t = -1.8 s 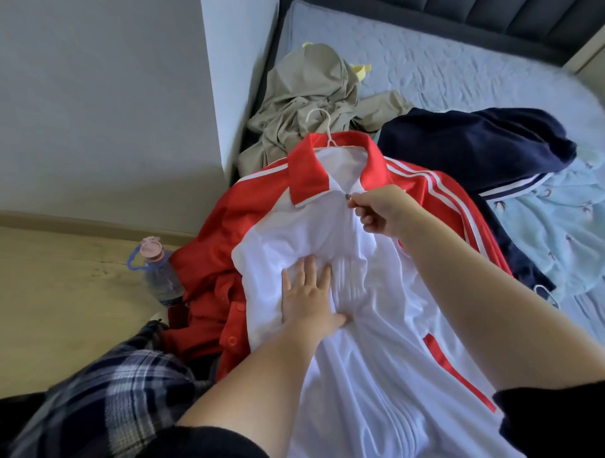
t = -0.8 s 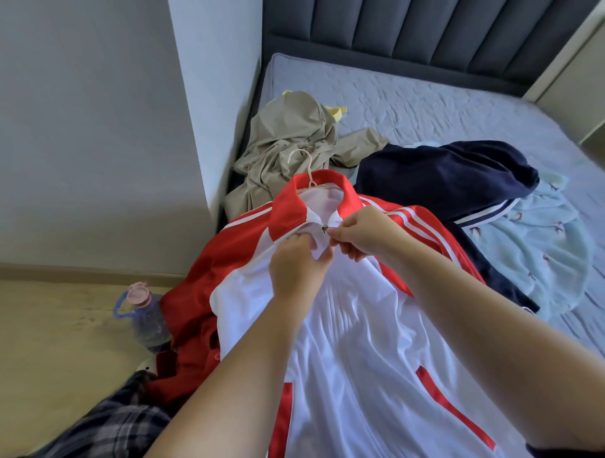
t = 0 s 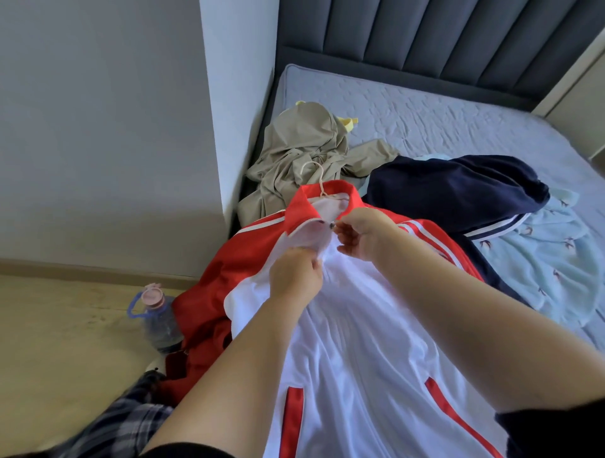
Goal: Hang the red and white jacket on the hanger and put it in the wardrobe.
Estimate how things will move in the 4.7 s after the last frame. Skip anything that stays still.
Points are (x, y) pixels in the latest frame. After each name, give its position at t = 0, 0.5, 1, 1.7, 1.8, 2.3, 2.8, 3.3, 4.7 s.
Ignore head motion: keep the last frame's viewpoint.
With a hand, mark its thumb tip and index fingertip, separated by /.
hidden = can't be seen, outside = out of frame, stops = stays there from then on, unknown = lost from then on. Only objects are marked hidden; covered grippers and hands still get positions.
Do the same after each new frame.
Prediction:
red and white jacket: (350, 326) (344, 326) (342, 324) (363, 296) (367, 287) hidden hidden hidden hidden
cream clothes hanger: (322, 190) (322, 191) (327, 185) outside outside hidden hidden hidden hidden
left hand: (312, 256)/(307, 270) (306, 279)/(298, 293) (319, 258)/(323, 263) (349, 173)/(345, 142) (349, 103)/(352, 77) unknown
right hand: (343, 227)/(334, 224) (370, 211)/(365, 211) (351, 206)/(359, 214) (469, 19)/(471, 25) outside unknown

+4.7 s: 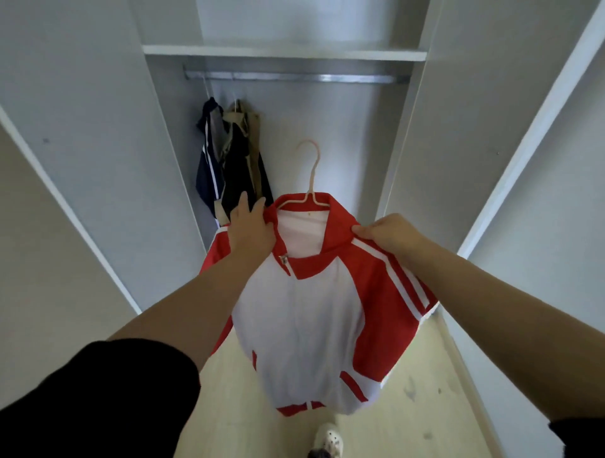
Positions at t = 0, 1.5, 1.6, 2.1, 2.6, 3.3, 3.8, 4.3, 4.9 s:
red and white jacket: (307, 312) (266, 145) (267, 149) (266, 145) (268, 133) (268, 133) hidden hidden hidden
cream clothes hanger: (310, 193) (267, 85) (269, 92) (267, 91) (268, 89) hidden hidden hidden hidden
left hand: (269, 219)/(263, 203) (259, 125)/(263, 133) (260, 130)/(264, 136) (265, 130)/(267, 137) (303, 139)/(309, 125) (503, 286)/(549, 257) outside unknown
right hand: (350, 225)/(363, 244) (276, 104)/(276, 102) (276, 112)/(274, 113) (279, 123)/(277, 129) (331, 140)/(334, 143) (582, 344)/outside unknown

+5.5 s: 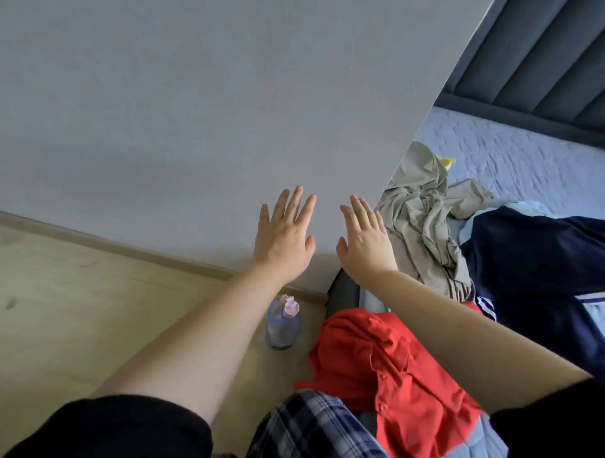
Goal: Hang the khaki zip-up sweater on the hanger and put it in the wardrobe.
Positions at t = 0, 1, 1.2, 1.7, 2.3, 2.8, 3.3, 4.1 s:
navy track pants with white stripes: (534, 279) (534, 279) (534, 279) (554, 289) (555, 291) (603, 341) outside outside
red polo shirt: (392, 378) (392, 378) (392, 378) (392, 378) (392, 378) (392, 378) (404, 366) (431, 344)
left hand: (310, 231)/(308, 192) (442, 364)/(438, 327) (442, 368)/(439, 333) (445, 354)/(436, 335) (427, 331)/(429, 329) (428, 329)/(426, 322) (415, 347)/(393, 308) (451, 330)/(453, 313)
right hand: (343, 239)/(344, 207) (487, 351)/(489, 335) (504, 341)/(508, 325) (508, 352)/(523, 360) (489, 336)/(486, 313) (531, 389)/(527, 387) (467, 311)/(480, 287) (475, 315)/(468, 305)

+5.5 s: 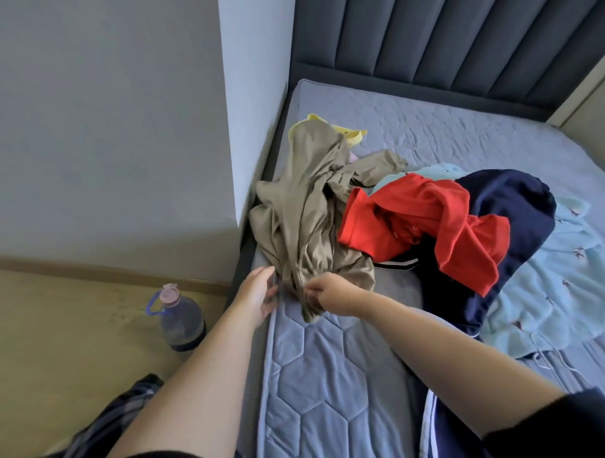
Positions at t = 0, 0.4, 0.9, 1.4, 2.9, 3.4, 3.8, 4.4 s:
khaki zip-up sweater: (310, 217) (306, 244) (316, 280) (313, 306) (343, 329) (344, 333) (342, 331) (338, 327)
left hand: (274, 269)/(273, 264) (283, 285)/(266, 271) (273, 276)/(246, 274) (276, 311)/(278, 314) (301, 326)/(308, 307) (299, 318)/(302, 307) (320, 338)/(320, 337) (246, 290)/(249, 301)
right hand: (311, 292)/(314, 303) (321, 274)/(329, 256) (336, 353)/(336, 360) (315, 274)/(331, 262) (415, 301)/(425, 276) (343, 361)/(359, 358) (366, 324)/(365, 318) (356, 346)/(366, 308)

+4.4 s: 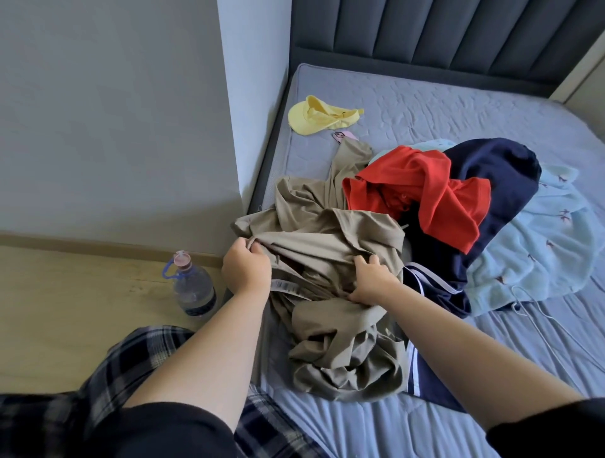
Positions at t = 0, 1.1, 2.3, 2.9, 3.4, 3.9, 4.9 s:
khaki zip-up sweater: (331, 279) (328, 284) (324, 276) (329, 240) outside (378, 33) outside
left hand: (248, 245)/(251, 254) (271, 248)/(288, 240) (301, 248)/(301, 237) (260, 150)/(266, 155) unknown
right hand: (347, 295)/(358, 264) (339, 258)/(328, 252) (324, 242)/(331, 247) (377, 142)/(362, 142) unknown

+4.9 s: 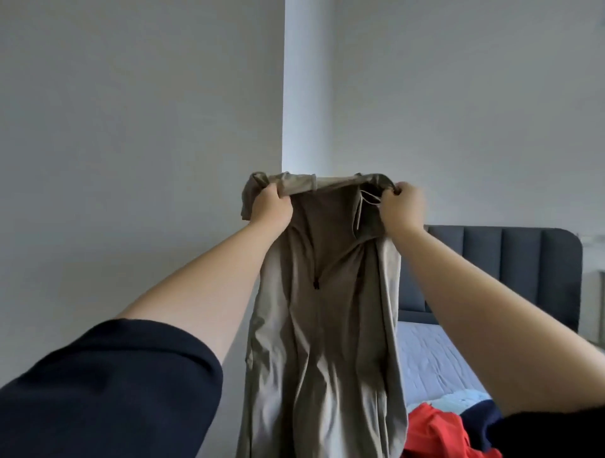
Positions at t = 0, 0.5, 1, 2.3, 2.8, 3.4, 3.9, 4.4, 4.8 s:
khaki zip-up sweater: (326, 316) (318, 368) (326, 373) outside outside outside stops
left hand: (279, 198)/(285, 184) (257, 231)/(266, 235) (308, 257)/(289, 244) (317, 387)/(316, 388) outside outside outside outside outside
right hand: (394, 196)/(386, 200) (381, 250)/(361, 242) (401, 224)/(399, 224) (404, 393)/(403, 392) outside outside outside outside outside

